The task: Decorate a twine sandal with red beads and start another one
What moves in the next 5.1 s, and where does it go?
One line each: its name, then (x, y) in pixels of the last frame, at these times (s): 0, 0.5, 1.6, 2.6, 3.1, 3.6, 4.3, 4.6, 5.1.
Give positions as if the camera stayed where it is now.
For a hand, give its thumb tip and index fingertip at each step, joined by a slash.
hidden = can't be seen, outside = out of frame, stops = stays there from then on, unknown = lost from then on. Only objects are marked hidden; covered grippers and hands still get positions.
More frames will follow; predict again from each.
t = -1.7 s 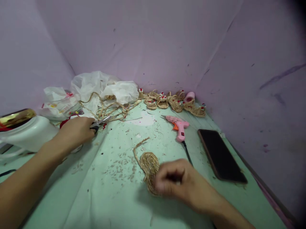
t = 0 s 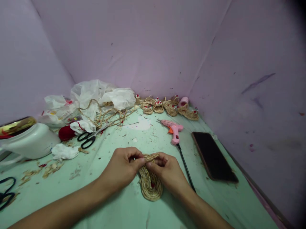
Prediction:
coiled twine sandal sole with strap: (151, 179) (152, 169) (145, 172) (148, 170) (141, 163) (139, 160) stops
pink hot glue gun: (174, 128) (174, 128) (174, 128) (172, 129) (169, 128) (174, 148) (167, 149) (165, 150) (165, 151)
left hand: (145, 159)/(143, 165) (141, 148)/(142, 143) (148, 155)/(153, 160) (143, 156)/(145, 156) (136, 151)/(133, 152) (133, 149)/(131, 149) stops
right hand: (146, 164)/(147, 160) (152, 157)/(152, 151) (158, 159)/(148, 156) (174, 138)/(177, 136) (173, 138)/(172, 140) (175, 163)/(168, 159) (169, 163)/(165, 159) (167, 164)/(164, 162) (167, 164)/(161, 154)

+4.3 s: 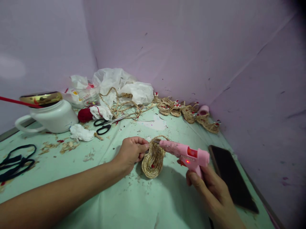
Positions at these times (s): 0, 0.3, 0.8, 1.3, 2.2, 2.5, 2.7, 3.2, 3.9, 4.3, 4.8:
coiled twine sandal sole with strap: (153, 160) (153, 160) (153, 161) (153, 161) (152, 163) (152, 162) (153, 162) (153, 160) (151, 166) (148, 166) (150, 164)
pink hot glue gun: (189, 157) (187, 158) (187, 159) (187, 159) (187, 159) (187, 159) (187, 159) (209, 148) (183, 142) stops
left hand: (150, 146)/(148, 146) (151, 146)/(148, 146) (151, 147)/(148, 146) (152, 147)/(150, 147) (152, 148)/(150, 148) (152, 149)/(150, 148) (153, 149)/(150, 148) (151, 147)/(148, 146) (151, 153)/(148, 152) stops
right hand: (191, 173)/(185, 167) (188, 173)/(184, 170) (188, 174)/(182, 160) (189, 174)/(182, 163) (189, 174)/(183, 160) (190, 175)/(183, 161) (189, 175)/(183, 159) (207, 161)/(199, 159) (162, 147)/(154, 142) (159, 159)/(149, 154) (159, 152)/(159, 153)

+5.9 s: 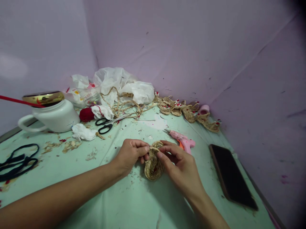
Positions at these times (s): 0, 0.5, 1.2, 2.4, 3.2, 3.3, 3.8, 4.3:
coiled twine sandal sole with strap: (154, 162) (149, 153) (151, 157) (150, 160) (150, 160) (150, 160) (152, 163) (150, 159)
left hand: (153, 148)/(151, 151) (147, 140)/(144, 143) (149, 142)/(147, 146) (148, 149)/(146, 146) (148, 148)/(144, 143) (150, 149)/(145, 142) (159, 102)/(158, 103) (173, 99)/(170, 98)
right hand: (160, 154)/(158, 151) (159, 166)/(157, 165) (164, 150)/(163, 149) (161, 153)/(158, 151) (160, 153)/(158, 153) (160, 152)/(160, 153) (161, 153)/(160, 153) (160, 156)/(157, 152)

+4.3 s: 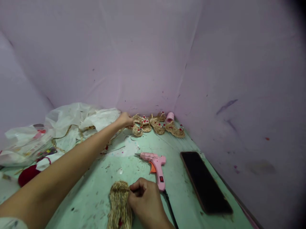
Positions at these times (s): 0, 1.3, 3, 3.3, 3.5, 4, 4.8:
coiled twine sandal sole with strap: (120, 206) (120, 214) hidden (116, 206) stops
small twine sandal with red beads: (137, 127) (136, 134) (163, 193) outside outside outside outside
left hand: (137, 120)/(136, 119) (133, 132)/(133, 132) outside/(145, 226) outside outside outside unknown

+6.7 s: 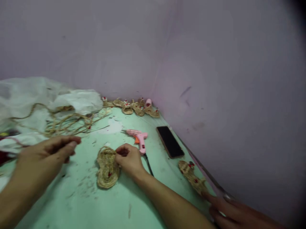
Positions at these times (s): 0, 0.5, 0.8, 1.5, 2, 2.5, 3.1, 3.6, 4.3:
coiled twine sandal sole with strap: (108, 168) (107, 170) (106, 171) (105, 170) (104, 172) (104, 173) (104, 173) (101, 173) (101, 177)
right hand: (117, 157)/(115, 153) (113, 157)/(116, 155) (114, 153)/(117, 155) (113, 156)/(114, 154) (112, 157)/(114, 155) (111, 156)/(112, 156) (112, 155)/(112, 157) (110, 157)/(113, 156) (109, 159)/(110, 158)

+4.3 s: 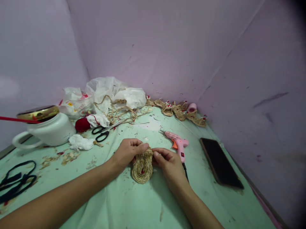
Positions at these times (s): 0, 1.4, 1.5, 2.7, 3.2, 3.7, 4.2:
coiled twine sandal sole with strap: (143, 165) (145, 163) (145, 163) (146, 162) (147, 162) (148, 160) (149, 159)
left hand: (151, 146)/(146, 151) (146, 154)/(148, 144) (145, 151)/(148, 144) (144, 147)/(142, 145) (145, 146)/(142, 146) (142, 142)/(142, 140) (155, 143)/(151, 143)
right hand: (151, 152)/(151, 151) (153, 151)/(155, 149) (154, 152)/(155, 149) (154, 150)/(156, 149) stops

